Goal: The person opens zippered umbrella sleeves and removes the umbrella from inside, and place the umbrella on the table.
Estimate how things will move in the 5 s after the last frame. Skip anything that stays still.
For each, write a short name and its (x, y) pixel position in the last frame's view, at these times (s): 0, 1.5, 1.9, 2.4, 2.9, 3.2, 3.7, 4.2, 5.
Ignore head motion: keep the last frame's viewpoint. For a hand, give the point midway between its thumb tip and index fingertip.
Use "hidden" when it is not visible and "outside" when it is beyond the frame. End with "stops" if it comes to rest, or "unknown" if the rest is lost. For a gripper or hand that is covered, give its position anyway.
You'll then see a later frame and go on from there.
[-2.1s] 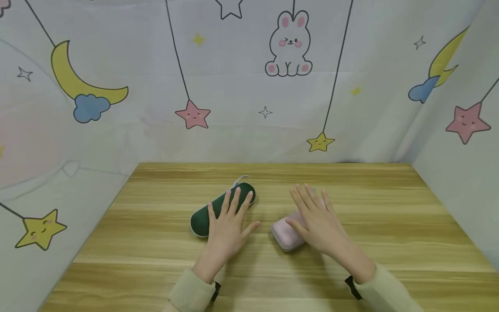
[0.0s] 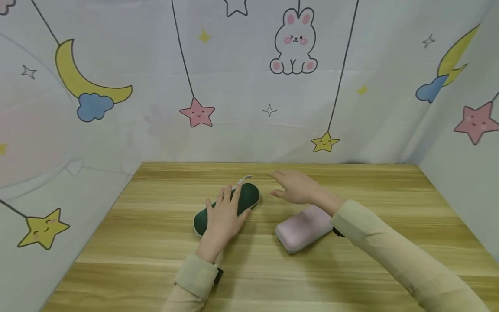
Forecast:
left hand: (241, 196) (231, 198) (231, 198) (231, 202) stops
right hand: (264, 183) (245, 180) (243, 179) (239, 180) (234, 181) (232, 181) (231, 184) (237, 186) (239, 184)

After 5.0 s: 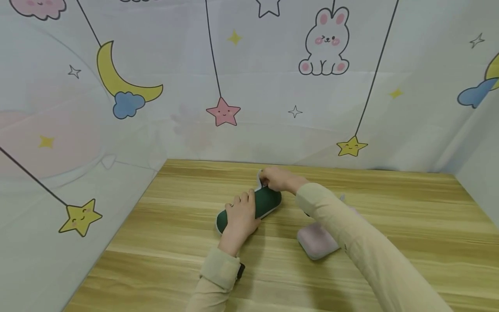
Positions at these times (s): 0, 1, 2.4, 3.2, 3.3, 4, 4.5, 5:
right hand: (261, 184) (261, 182) (267, 184) (268, 186) (268, 186) (269, 186) (272, 186) (274, 188)

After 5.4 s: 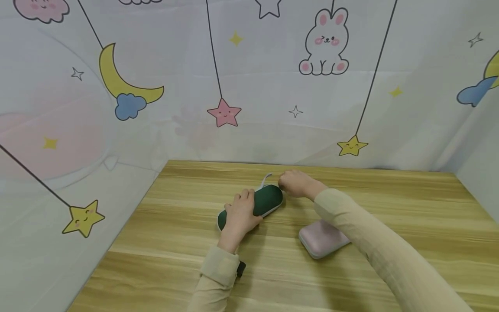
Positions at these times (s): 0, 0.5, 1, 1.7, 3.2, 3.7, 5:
right hand: (278, 189) (280, 190) (281, 191) (282, 194) (285, 202) stops

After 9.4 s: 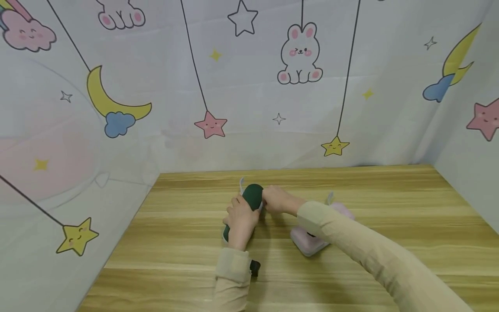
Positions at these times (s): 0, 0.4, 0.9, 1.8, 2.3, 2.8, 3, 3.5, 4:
left hand: (245, 201) (252, 208) (245, 227) (242, 227) (243, 226) (245, 227) (246, 227) (248, 227) (250, 227)

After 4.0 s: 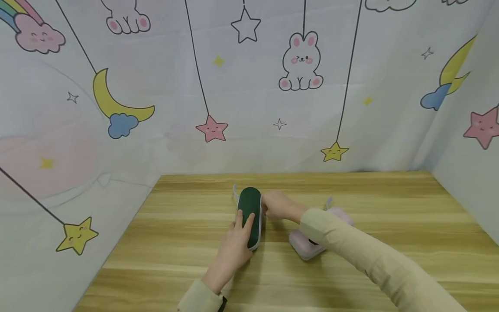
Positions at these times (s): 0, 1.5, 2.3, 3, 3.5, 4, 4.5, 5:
right hand: (263, 211) (263, 215) (265, 219) (267, 219) (266, 223) (266, 225) (268, 228) (268, 230)

